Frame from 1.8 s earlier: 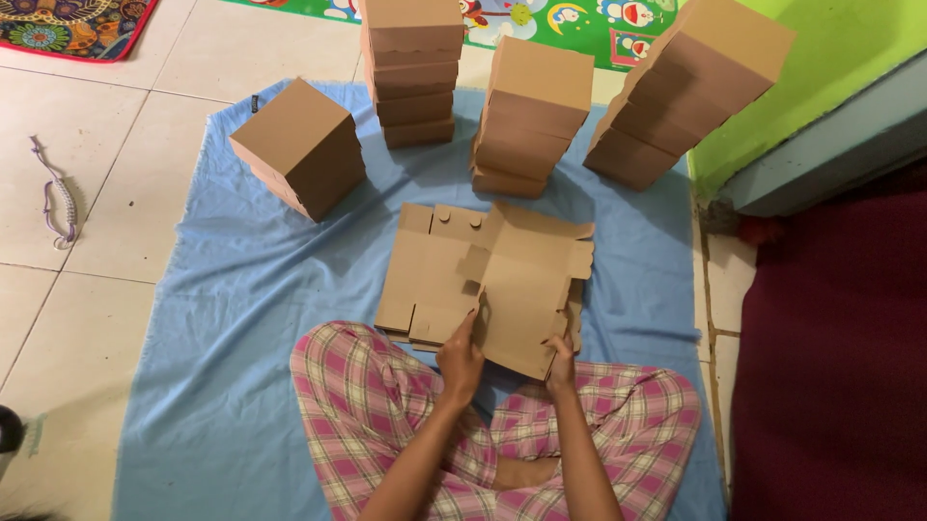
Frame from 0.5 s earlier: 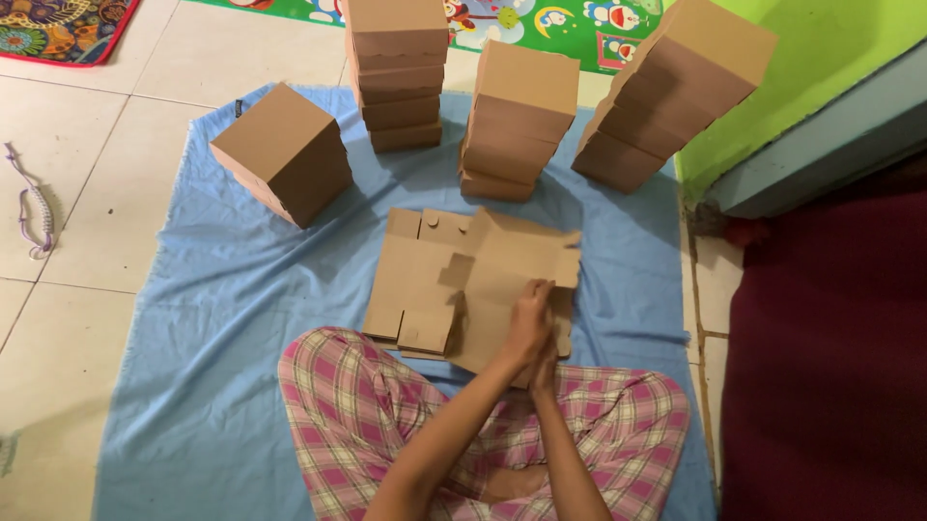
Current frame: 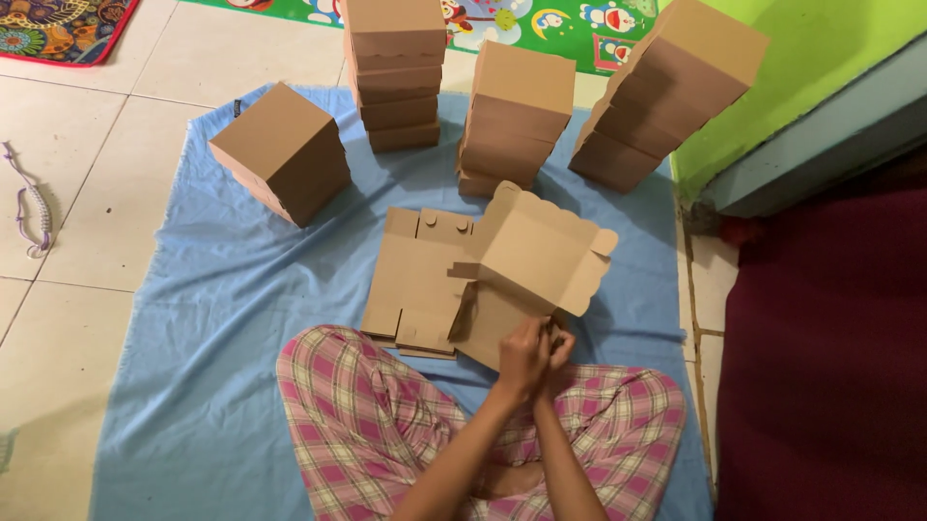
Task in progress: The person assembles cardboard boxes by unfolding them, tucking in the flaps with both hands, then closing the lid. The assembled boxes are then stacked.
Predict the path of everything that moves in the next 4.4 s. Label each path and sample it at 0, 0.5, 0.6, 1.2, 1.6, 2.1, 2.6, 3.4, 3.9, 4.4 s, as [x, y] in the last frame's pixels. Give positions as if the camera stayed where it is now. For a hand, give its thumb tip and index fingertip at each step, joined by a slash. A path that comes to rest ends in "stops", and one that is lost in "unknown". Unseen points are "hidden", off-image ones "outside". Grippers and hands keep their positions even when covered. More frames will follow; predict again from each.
left hand: [544, 329]/[547, 321] [536, 342]/[541, 335] [534, 342]/[540, 335] [535, 346]/[546, 334] [543, 347]/[553, 335] [539, 346]/[547, 335] [535, 342]/[544, 331] [534, 343]/[546, 331] [544, 342]/[545, 330] [534, 359]/[536, 344]

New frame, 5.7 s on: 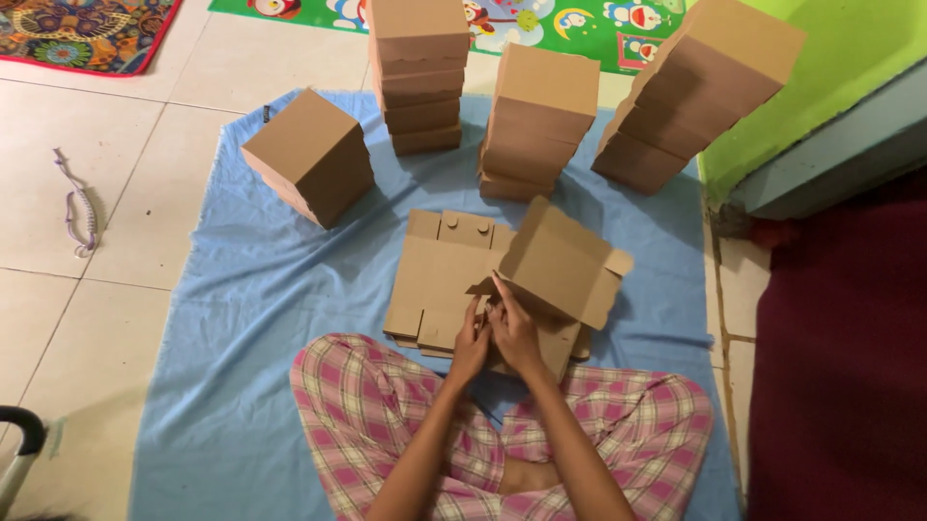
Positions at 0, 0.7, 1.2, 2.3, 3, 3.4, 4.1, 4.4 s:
brown cardboard box with scalloped lid: [547, 294] [552, 308] [525, 283] [517, 290] [520, 295] stops
left hand: [491, 324]/[479, 295] [499, 332]/[501, 298] [478, 316]/[465, 307] [467, 320]/[467, 319] stops
right hand: [491, 310]/[494, 279] [541, 280]/[548, 270] [490, 304]/[487, 297] [487, 318]/[487, 317] [492, 321]/[489, 318] stops

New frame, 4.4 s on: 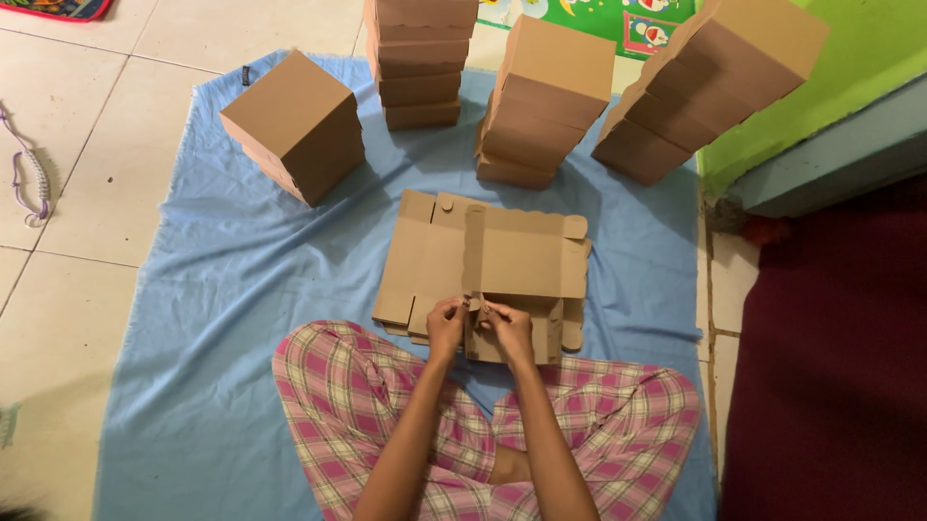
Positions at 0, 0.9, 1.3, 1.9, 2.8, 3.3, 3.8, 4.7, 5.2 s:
brown cardboard box with scalloped lid: [520, 285] [519, 284] [517, 285] [516, 285] [519, 286] [517, 287] [529, 301] [471, 310] [468, 303]
left hand: [464, 302]/[465, 304] [463, 300]/[462, 304] [464, 303]/[462, 304] [466, 299]/[466, 310] [474, 304]/[464, 304] [471, 310]/[468, 303] [470, 307]/[474, 306] [521, 339]/[509, 341] [511, 331]/[513, 332]
right hand: [487, 312]/[485, 301] [486, 306]/[479, 302] [481, 305]/[482, 302] [481, 305]/[479, 303] [485, 314]/[485, 305] [557, 301]/[565, 289] [601, 300]/[610, 286] [530, 327]/[537, 331] [537, 326]/[538, 326]

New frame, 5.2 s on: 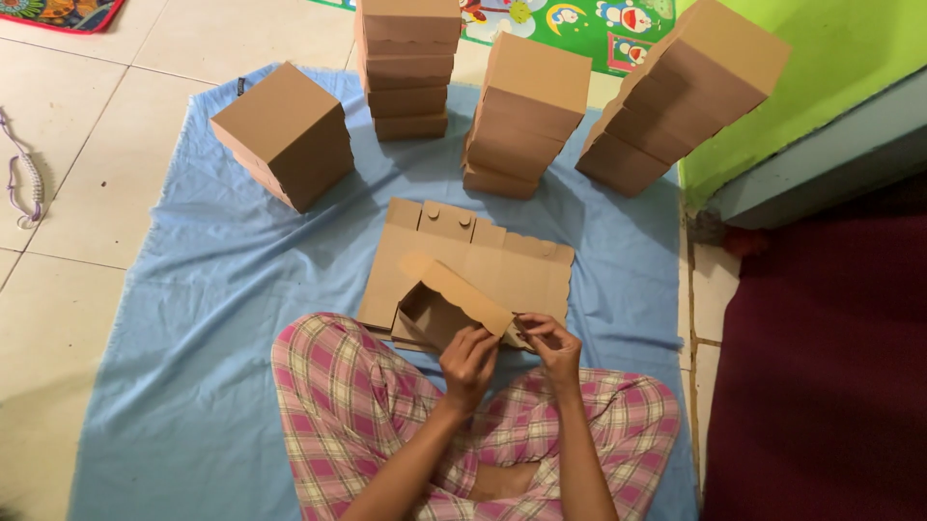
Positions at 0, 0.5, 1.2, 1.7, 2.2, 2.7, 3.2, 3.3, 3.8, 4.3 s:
brown cardboard box with scalloped lid: [456, 308] [457, 305] [459, 308] [456, 304] [457, 300] [462, 318] [524, 333] [509, 334] [509, 330] [523, 325]
left hand: [497, 335]/[499, 336] [494, 339]/[506, 337] [494, 338]/[507, 340] [491, 336]/[503, 335] [498, 343]/[504, 330] [502, 352]/[512, 342] [474, 320]/[444, 295] [476, 320]/[457, 294] [470, 320]/[468, 309] [465, 321]/[479, 312]
right hand: [524, 333]/[525, 333] [517, 336]/[516, 335] [516, 339]/[517, 336] [518, 335]/[515, 334] [510, 335]/[512, 336] [500, 339]/[515, 304] [575, 321]/[585, 300] [562, 321]/[575, 297] [500, 345]/[503, 337] [492, 334]/[494, 338]

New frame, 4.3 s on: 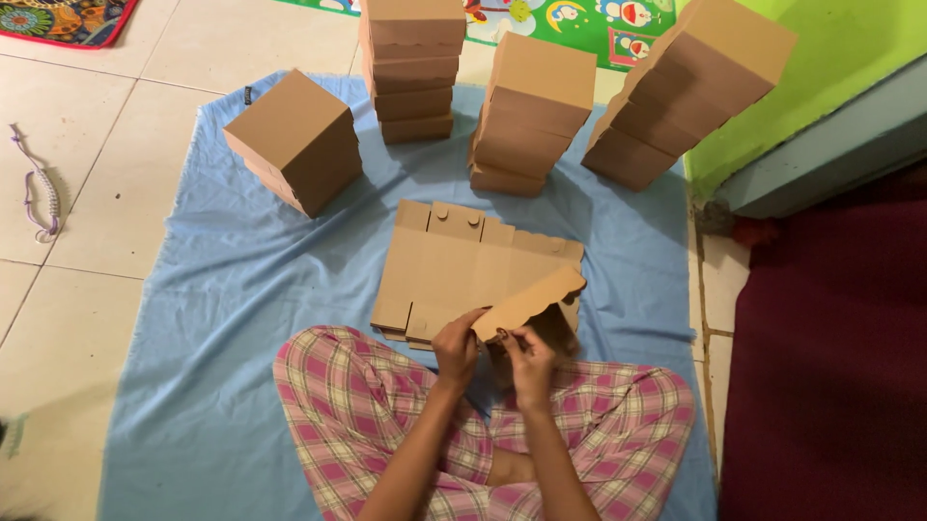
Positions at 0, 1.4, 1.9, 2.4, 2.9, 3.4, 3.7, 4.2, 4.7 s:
left hand: [471, 319]/[484, 310] [488, 323]/[491, 323] [485, 323]/[490, 322] [483, 320]/[487, 320] [483, 322]/[486, 322] [494, 327]/[490, 322] [496, 333]/[489, 326] [505, 346]/[485, 292] [489, 318]/[478, 288]
right hand: [498, 331]/[500, 335] [499, 330]/[501, 333] [499, 332]/[497, 336] [501, 331]/[499, 334] [496, 333]/[495, 333] [512, 334]/[504, 331] [511, 338]/[507, 336] [507, 349]/[517, 324] [559, 338]/[589, 321]

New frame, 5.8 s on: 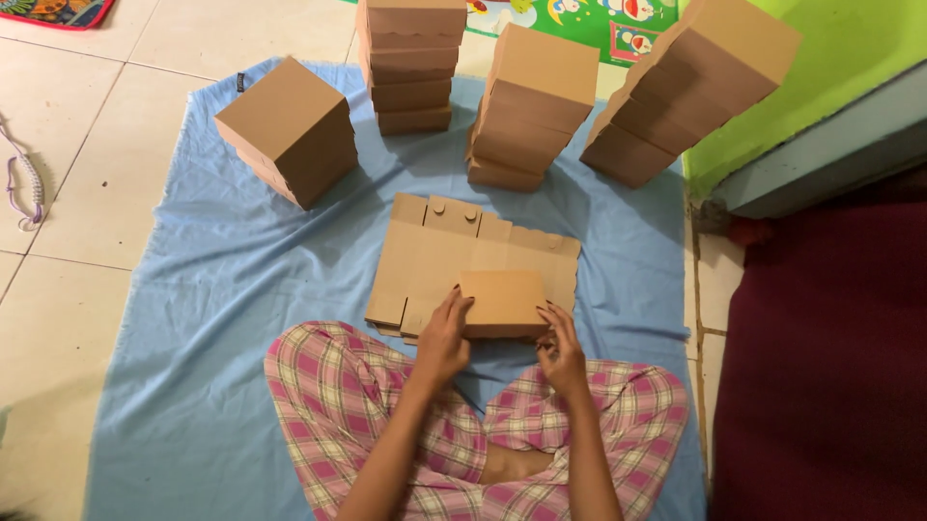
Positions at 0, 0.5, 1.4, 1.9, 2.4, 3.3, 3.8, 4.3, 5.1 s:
brown cardboard box with scalloped lid: [504, 302] [500, 304] [497, 303] [503, 296] [509, 300] [493, 312] [491, 314] [501, 307] [544, 277]
left hand: [456, 341]/[471, 300] [475, 330]/[475, 298] [469, 333]/[453, 288] [473, 304]/[460, 275] [478, 311]/[463, 280] [464, 301]/[446, 279] [463, 302]/[446, 273] [475, 303]/[456, 282] [437, 311]/[383, 296]
right hand: [543, 349]/[538, 310] [545, 331]/[542, 301] [537, 327]/[535, 315] [539, 324]/[532, 323] [546, 328]/[544, 301] [529, 337]/[533, 303] [529, 322]/[530, 298] [548, 318]/[542, 301] [591, 311]/[569, 307]

